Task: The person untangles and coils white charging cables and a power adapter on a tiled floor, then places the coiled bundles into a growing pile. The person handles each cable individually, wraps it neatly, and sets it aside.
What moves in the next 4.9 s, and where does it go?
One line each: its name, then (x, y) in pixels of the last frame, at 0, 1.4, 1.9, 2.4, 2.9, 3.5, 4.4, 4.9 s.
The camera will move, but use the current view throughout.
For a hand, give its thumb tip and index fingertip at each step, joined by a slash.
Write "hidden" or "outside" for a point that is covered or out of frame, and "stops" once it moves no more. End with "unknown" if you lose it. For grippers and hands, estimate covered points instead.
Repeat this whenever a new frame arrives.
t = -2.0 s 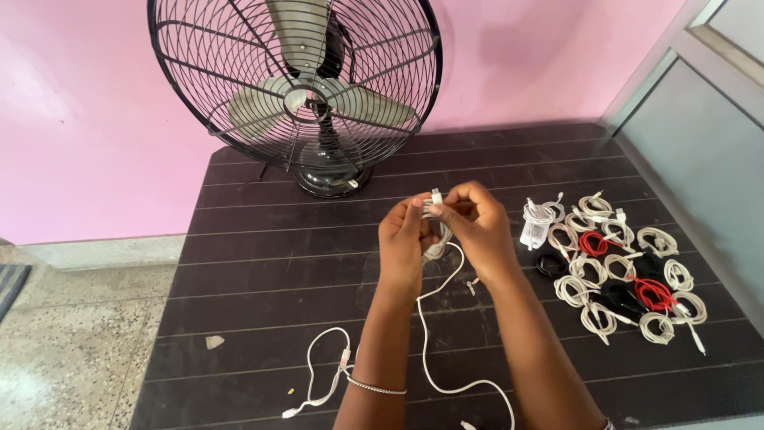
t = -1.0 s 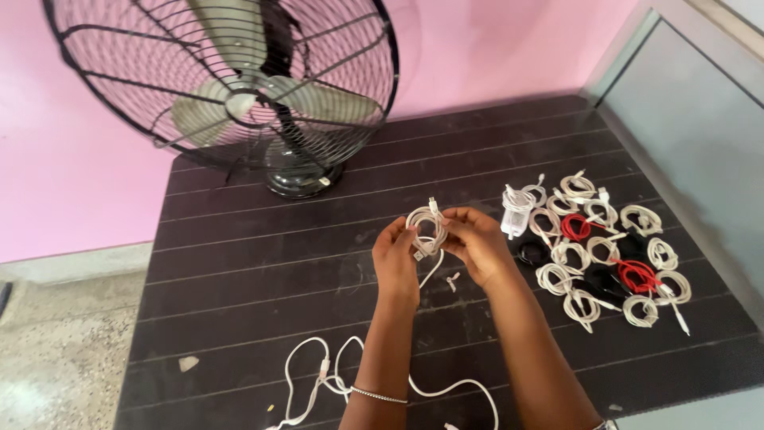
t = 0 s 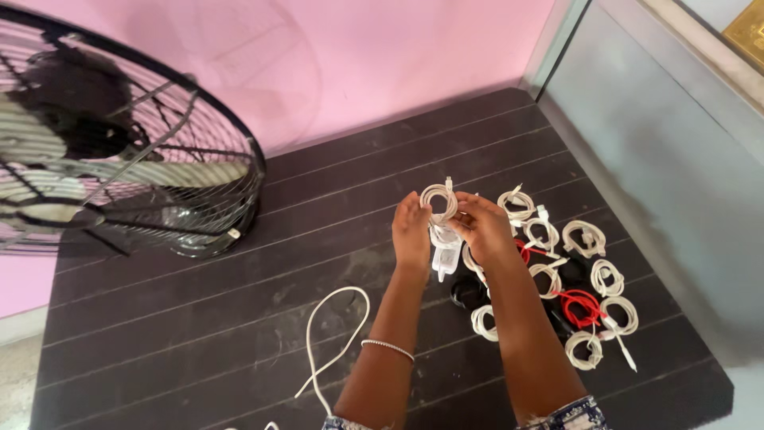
long white charging cable: (315, 325) (315, 325) (315, 325) (329, 357) (300, 365) (281, 348) (283, 329) (286, 315)
left hand: (426, 207)/(416, 195) (438, 183)/(426, 179) (386, 222)/(378, 215) (322, 345)/(310, 337) (256, 343)/(258, 327) (222, 363)/(249, 345) (245, 372)/(256, 360) (234, 377)/(240, 373)
right hand: (463, 204)/(454, 198) (463, 198)/(463, 194) (422, 224)/(423, 214) (319, 336)/(316, 331) (278, 333)/(274, 334) (278, 330)/(270, 325) (311, 301)/(317, 288) (355, 278)/(357, 265)

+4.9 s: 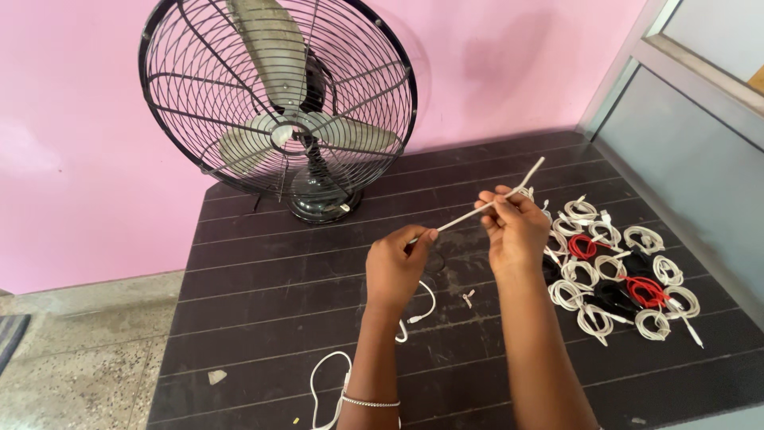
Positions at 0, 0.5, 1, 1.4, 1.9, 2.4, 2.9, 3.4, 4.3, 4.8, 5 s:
long white charging cable: (430, 234) (413, 228) (394, 239) (400, 247) (421, 260) (435, 252) (420, 250) (409, 244) (416, 250) (394, 251) (384, 255)
left hand: (434, 233)/(430, 238) (412, 224)/(407, 233) (377, 212)/(397, 205) (387, 213)/(399, 194) (420, 232)/(444, 240) (429, 230)/(447, 241) (404, 222)/(418, 237) (397, 214)/(407, 210) (402, 215)/(405, 237) (365, 219)/(381, 230) (351, 222)/(364, 230)
right hand: (498, 197)/(499, 190) (514, 193)/(522, 188) (485, 194)/(488, 193) (418, 249)/(419, 244) (427, 233)/(432, 228) (447, 203)/(461, 190) (425, 216)/(421, 212) (424, 228)/(421, 214) (419, 213)/(424, 216) (399, 232)/(401, 230) (385, 267)/(386, 264)

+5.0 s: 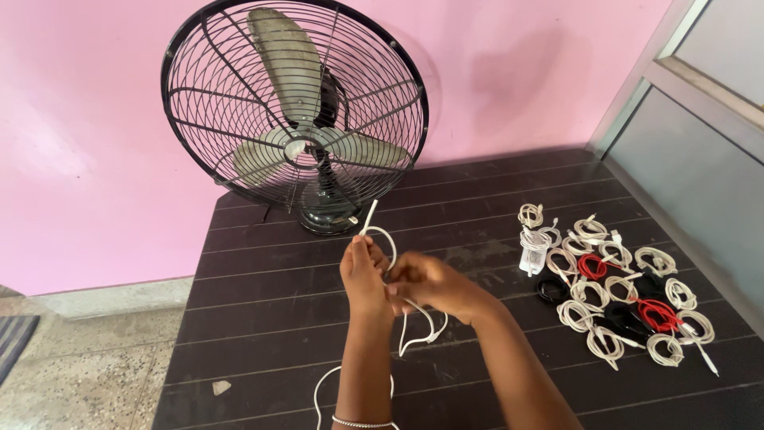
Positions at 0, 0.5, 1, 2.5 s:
long white charging cable: (390, 272) (407, 279) (435, 262) (439, 245)
left hand: (359, 239)/(373, 247) (370, 239)/(381, 252) (415, 248)/(422, 266) (419, 245)/(434, 256)
right hand: (392, 287)/(393, 283) (430, 275)/(462, 283) (453, 242)/(459, 231) (453, 222)/(462, 208)

